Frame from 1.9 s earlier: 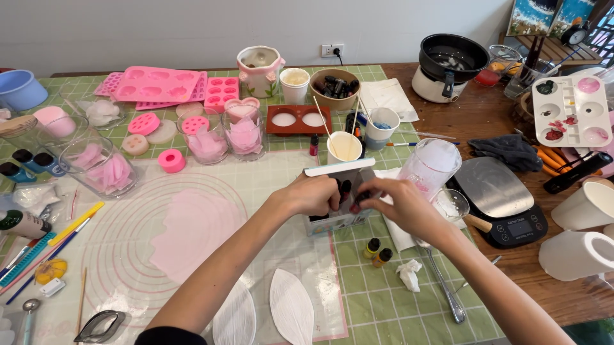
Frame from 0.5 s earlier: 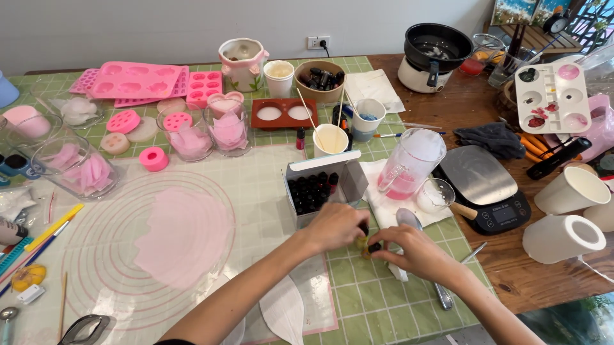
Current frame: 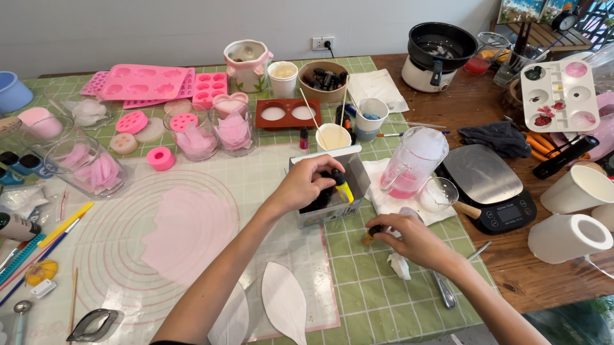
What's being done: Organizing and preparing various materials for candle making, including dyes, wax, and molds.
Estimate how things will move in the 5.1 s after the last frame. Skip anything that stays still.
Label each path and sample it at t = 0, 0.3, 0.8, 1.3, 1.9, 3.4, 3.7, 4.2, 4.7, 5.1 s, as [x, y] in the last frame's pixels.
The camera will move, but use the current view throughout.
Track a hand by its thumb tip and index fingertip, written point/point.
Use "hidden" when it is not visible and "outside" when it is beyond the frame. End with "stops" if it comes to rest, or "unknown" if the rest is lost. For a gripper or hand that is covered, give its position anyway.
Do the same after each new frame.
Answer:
yellow dye bottle: [342, 187] [351, 196] [370, 203] [368, 197] [353, 170] [353, 186] [341, 190] hidden hidden hidden
amber dye bottle: [371, 235] [370, 233] [370, 233] [370, 233] [370, 233] [370, 233] [370, 233] [370, 233] [370, 233] [381, 224]
left hand: [333, 183]/[341, 173] [339, 190]/[349, 180] [357, 203]/[364, 190] [343, 190]/[348, 188] [329, 168]/[348, 179] [358, 181]/[354, 172] [343, 189]/[343, 176] [329, 203]/[327, 197] [324, 194]/[334, 191] [354, 203]/[359, 195]
right hand: [376, 237]/[368, 225] [365, 245]/[363, 223] [378, 222]/[371, 204] [401, 194]/[395, 176] [401, 189]/[390, 181] [397, 201]/[395, 202] [442, 232]/[440, 224] [381, 214]/[378, 206] [373, 235]/[371, 217] [391, 230]/[381, 215]

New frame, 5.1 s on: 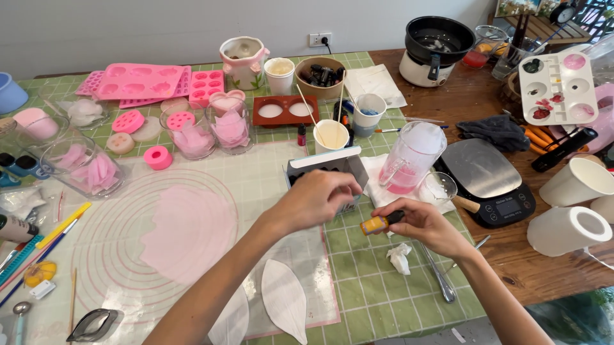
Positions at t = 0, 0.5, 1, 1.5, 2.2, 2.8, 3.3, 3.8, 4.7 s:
amber dye bottle: [380, 223] [368, 214] [266, 175] [263, 171] [275, 161] stops
orange dye bottle: hidden hidden hidden hidden [351, 133] [351, 133] [351, 133] [351, 133] [345, 119]
blue dye bottle: hidden hidden hidden hidden hidden [362, 91] [356, 93] [366, 82] [350, 87]
left hand: [352, 203]/[357, 194] [357, 226]/[360, 207] [280, 190]/[276, 181] [266, 180]/[263, 171] [317, 44]/[324, 41] [345, 90]/[345, 91] [346, 102]/[343, 102] [353, 68]/[347, 73] [339, 112]/[337, 108]
right hand: [390, 229]/[379, 214] [381, 222]/[376, 203] [349, 245]/[344, 207] [402, 212]/[393, 198] [429, 60]/[425, 55] [389, 78]/[385, 80] [359, 96]/[357, 92] [363, 87]/[362, 85] [347, 95]/[346, 96]

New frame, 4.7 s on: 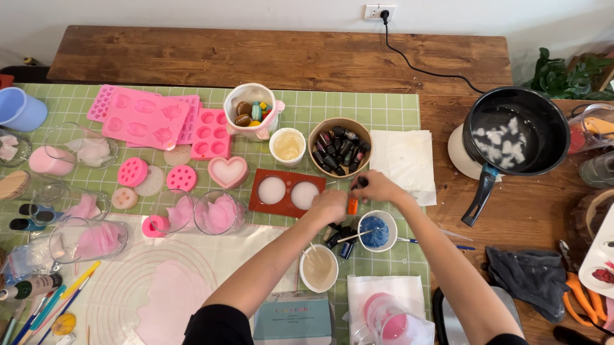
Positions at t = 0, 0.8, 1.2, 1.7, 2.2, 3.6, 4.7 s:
purple dye bottle: [346, 248] outside outside outside outside outside outside
orange dye bottle: [353, 204] [402, 311] outside outside outside outside outside
blue dye bottle: [362, 184] hidden hidden hidden outside outside outside
left hand: [339, 218]/[340, 206] outside outside outside outside outside [215, 332]/[215, 322]
right hand: [354, 198]/[355, 193] [385, 306]/[369, 283] outside outside outside outside outside

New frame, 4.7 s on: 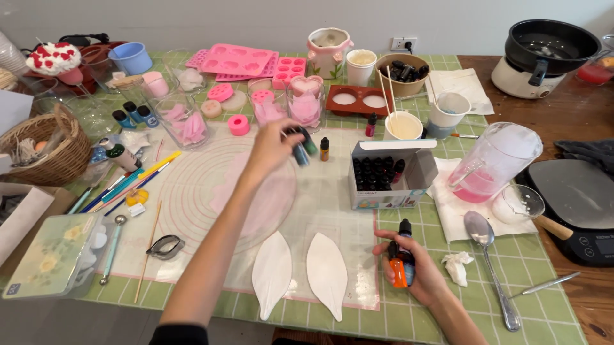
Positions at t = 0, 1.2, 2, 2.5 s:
green dye bottle: [308, 143] [312, 126] stops
teal dye bottle: [299, 151] [300, 126] stops
purple dye bottle: [405, 233] [397, 235] [392, 171] [381, 155]
orange dye bottle: [397, 269] [390, 267] [400, 253] [391, 250]
blue dye bottle: [409, 270] [399, 269] [410, 258] [406, 256]
left hand: [302, 140]/[303, 131] [304, 127]/[299, 106] [376, 161]/[379, 152] [367, 146]/[370, 137]
right hand: [400, 237]/[377, 233] [398, 237]/[377, 242] [421, 229]/[401, 233] [396, 240]/[393, 217]

